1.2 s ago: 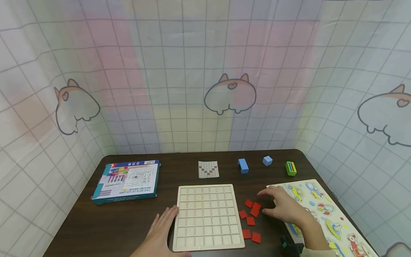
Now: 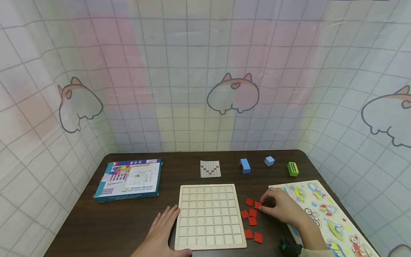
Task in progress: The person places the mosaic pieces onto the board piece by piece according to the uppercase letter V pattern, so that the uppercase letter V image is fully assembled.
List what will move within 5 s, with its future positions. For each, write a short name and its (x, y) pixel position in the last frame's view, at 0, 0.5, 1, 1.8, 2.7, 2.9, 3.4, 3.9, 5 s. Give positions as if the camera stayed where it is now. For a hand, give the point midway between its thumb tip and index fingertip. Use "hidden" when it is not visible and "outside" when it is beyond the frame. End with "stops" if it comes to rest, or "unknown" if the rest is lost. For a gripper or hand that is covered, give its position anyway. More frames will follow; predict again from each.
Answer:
red square mosaic tile: (258, 205) (258, 203) (255, 200) (232, 211) (217, 220) (215, 223) (210, 228) stops
right hand: (256, 202) (256, 203) (253, 200) (231, 210) (217, 220) (214, 222) (211, 226) (210, 226) (231, 199)

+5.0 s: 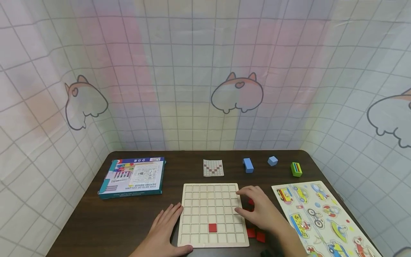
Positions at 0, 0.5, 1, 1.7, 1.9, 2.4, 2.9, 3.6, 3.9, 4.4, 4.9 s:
red square mosaic tile: (252, 202) (252, 202) (252, 202) (252, 201) (252, 201) (252, 202) (249, 201) (241, 205) (235, 208) (226, 212) (220, 215)
right hand: (234, 198) (244, 194) (250, 194) (249, 197) (249, 198) (249, 200) (246, 198) (237, 203) (232, 205) (225, 210) (219, 214)

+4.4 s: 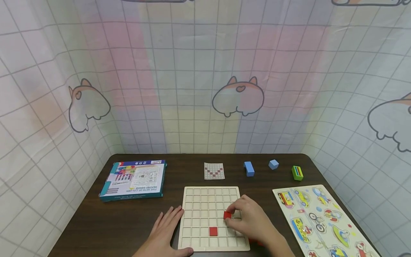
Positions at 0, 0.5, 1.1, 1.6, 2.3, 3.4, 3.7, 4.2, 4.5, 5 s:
red square mosaic tile: (227, 215) (221, 218) (213, 221) (208, 222) (204, 221) stops
right hand: (225, 213) (220, 217) (212, 219) (207, 219) (203, 219) (210, 215) (214, 213) (225, 210) (229, 208) (239, 207)

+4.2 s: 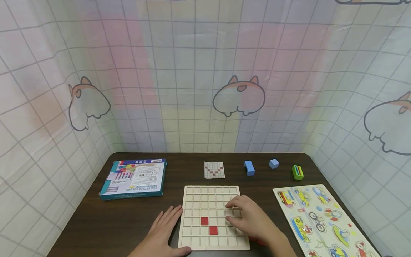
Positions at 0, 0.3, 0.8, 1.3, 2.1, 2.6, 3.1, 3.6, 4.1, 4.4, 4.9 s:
red square mosaic tile: (256, 214) (256, 214) (256, 214) (256, 214) (256, 214) (258, 211) (256, 213) (255, 212) (245, 210) (237, 210) (228, 211)
right hand: (225, 209) (230, 207) (239, 206) (247, 205) (252, 207) (251, 209) (251, 210) (249, 209) (240, 206) (232, 206) (224, 208)

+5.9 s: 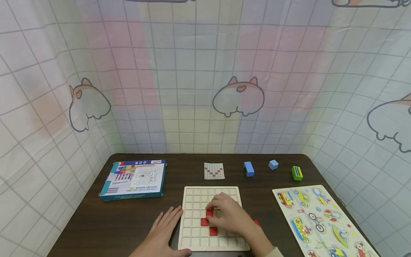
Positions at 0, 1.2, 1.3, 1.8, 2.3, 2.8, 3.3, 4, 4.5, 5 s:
red square mosaic tile: (209, 213) (197, 213) stops
right hand: (206, 211) (194, 211) (194, 210) (193, 210) (198, 208) (218, 205) (234, 204) (242, 208) (242, 211) (243, 212)

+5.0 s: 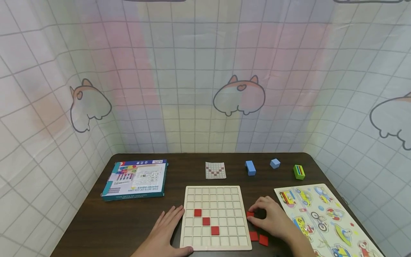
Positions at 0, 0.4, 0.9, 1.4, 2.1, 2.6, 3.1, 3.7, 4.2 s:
red square mosaic tile: (250, 214) (249, 212) (239, 212) (229, 211) (218, 208) (213, 206) (203, 205) (197, 204) (192, 204)
right hand: (245, 211) (244, 209) (235, 210) (226, 209) (215, 207) (210, 205) (201, 204) (195, 203) (190, 201)

